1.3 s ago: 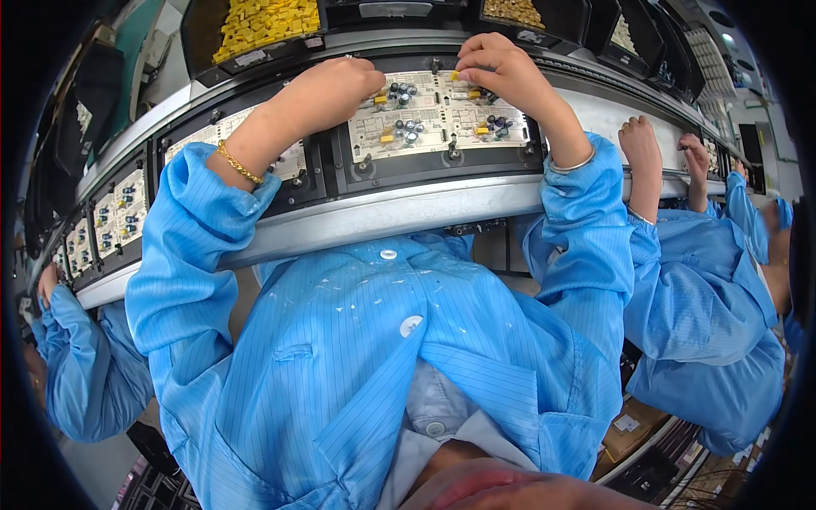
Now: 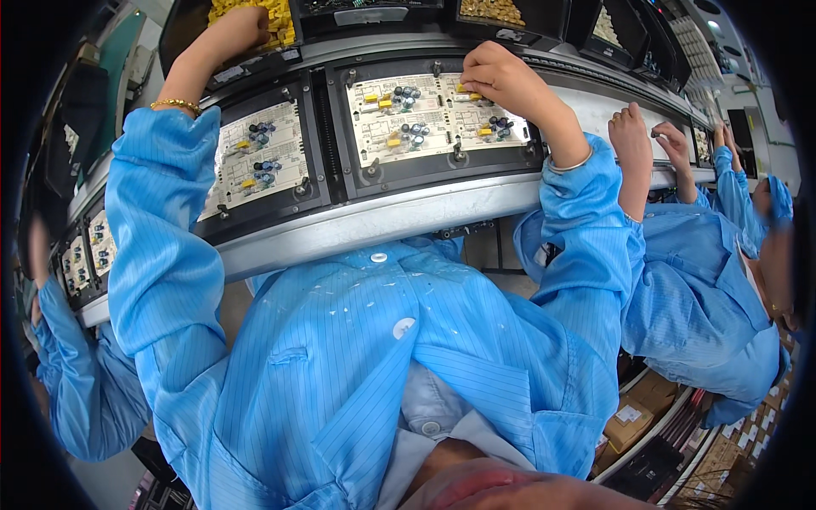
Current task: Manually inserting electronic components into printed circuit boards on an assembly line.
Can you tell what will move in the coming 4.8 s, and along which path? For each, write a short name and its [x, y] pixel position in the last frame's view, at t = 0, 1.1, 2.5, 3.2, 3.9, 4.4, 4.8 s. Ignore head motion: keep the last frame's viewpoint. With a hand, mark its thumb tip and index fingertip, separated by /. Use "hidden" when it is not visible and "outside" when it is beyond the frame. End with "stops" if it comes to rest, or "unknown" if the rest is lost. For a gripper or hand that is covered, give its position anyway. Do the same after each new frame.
small yellow capacitor: hidden hidden [359, 105] hidden hidden [402, 127] [402, 127]
small yellow capacitor: hidden hidden [473, 102] [475, 95] [488, 112] [495, 114] [496, 112]
left hand: [258, 33]/[254, 32] outside [361, 110]/[367, 100] [379, 117]/[380, 114] [390, 117]/[394, 112] [332, 59]/[338, 45] [203, 22]/[204, 8]
right hand: [467, 88]/[464, 78] outside [477, 107]/[476, 98] [481, 100]/[474, 81] [490, 110]/[489, 100] [500, 113]/[497, 104] [505, 113]/[499, 105]

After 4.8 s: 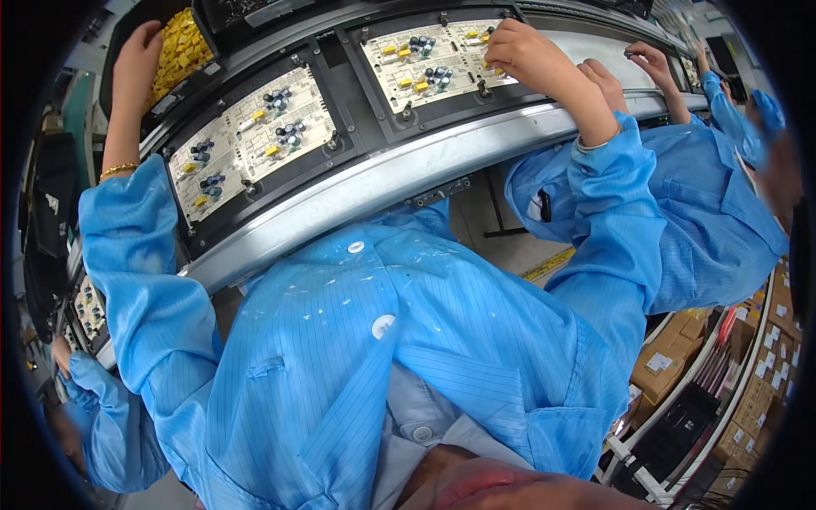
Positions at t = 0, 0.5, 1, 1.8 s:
left hand: [160, 35]/[159, 23] [171, 73]/[167, 73] [98, 107]/[100, 100] [177, 175]/[179, 170]
right hand: [498, 63]/[490, 57] [327, 14]/[312, 11] [161, 77]/[166, 73] [113, 101]/[122, 88]

